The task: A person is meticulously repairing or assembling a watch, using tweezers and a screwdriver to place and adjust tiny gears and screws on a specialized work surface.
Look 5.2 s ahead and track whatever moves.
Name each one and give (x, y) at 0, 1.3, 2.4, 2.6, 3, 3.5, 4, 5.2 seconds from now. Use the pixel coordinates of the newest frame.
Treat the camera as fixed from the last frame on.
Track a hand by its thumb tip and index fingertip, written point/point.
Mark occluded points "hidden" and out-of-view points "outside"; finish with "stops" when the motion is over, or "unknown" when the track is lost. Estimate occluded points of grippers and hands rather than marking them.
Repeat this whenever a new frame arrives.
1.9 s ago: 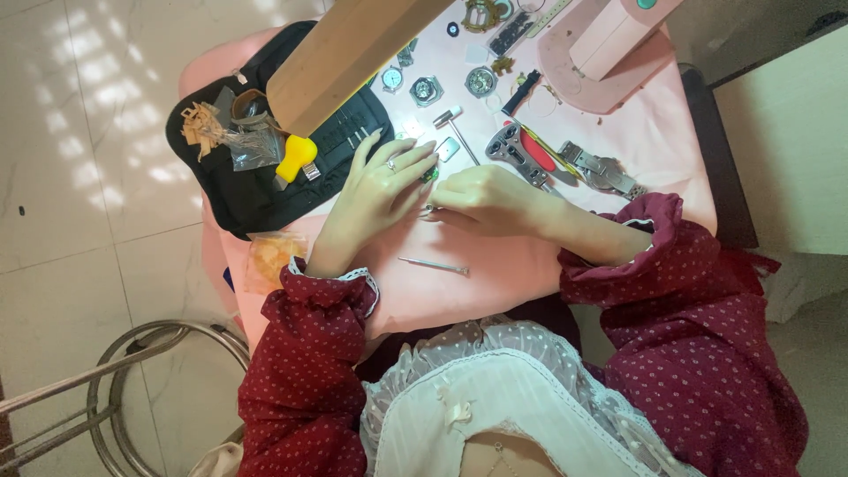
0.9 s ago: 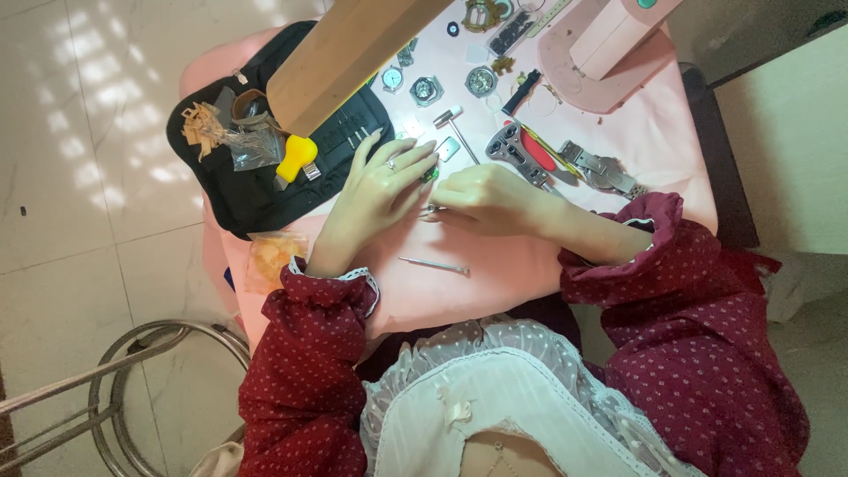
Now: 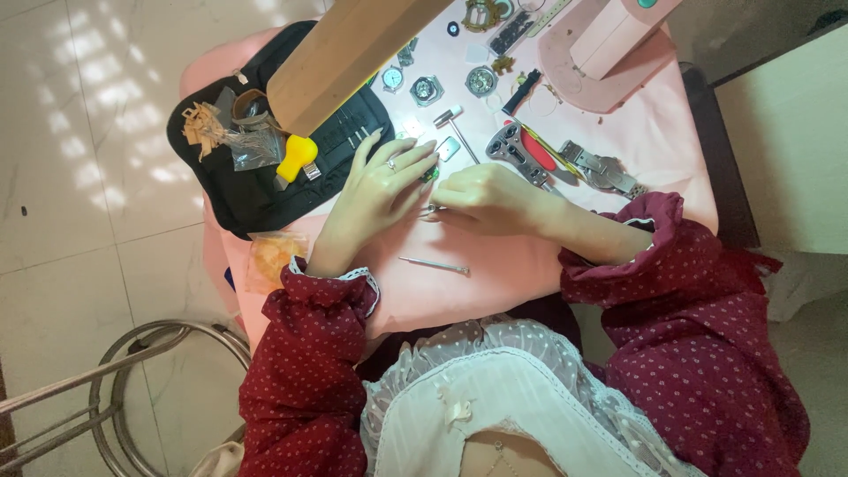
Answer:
right hand: (435, 215)/(434, 203) (436, 214)/(432, 200) (432, 211)/(445, 206) (433, 211)/(444, 205) (432, 212)/(446, 205) (432, 210)/(449, 205) (433, 209)/(445, 202) (437, 173)/(436, 168)

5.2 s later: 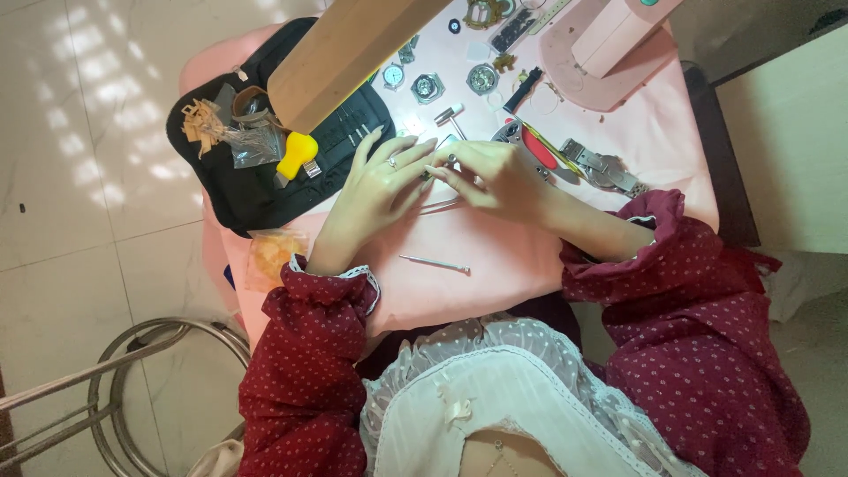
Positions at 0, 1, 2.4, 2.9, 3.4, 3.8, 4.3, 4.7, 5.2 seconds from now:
right hand: (439, 171)/(437, 166) (444, 160)/(444, 157) (444, 165)/(451, 161) (437, 166)/(449, 164) (439, 166)/(444, 159) (434, 166)/(432, 153) (433, 170)/(430, 151) (436, 170)/(435, 156) (439, 169)/(444, 161)

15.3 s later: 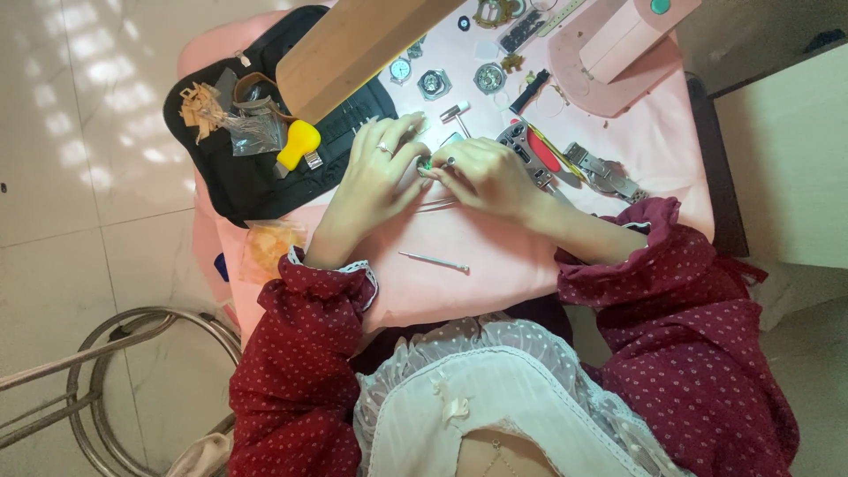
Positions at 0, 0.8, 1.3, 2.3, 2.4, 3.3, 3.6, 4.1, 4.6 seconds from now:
right hand: (436, 169)/(435, 163) (436, 172)/(435, 165) (452, 137)/(456, 137) (479, 104)/(485, 111) (492, 102)/(494, 119) (460, 159)/(457, 136) (455, 161)/(460, 141) (453, 164)/(462, 142) (456, 164)/(464, 154)

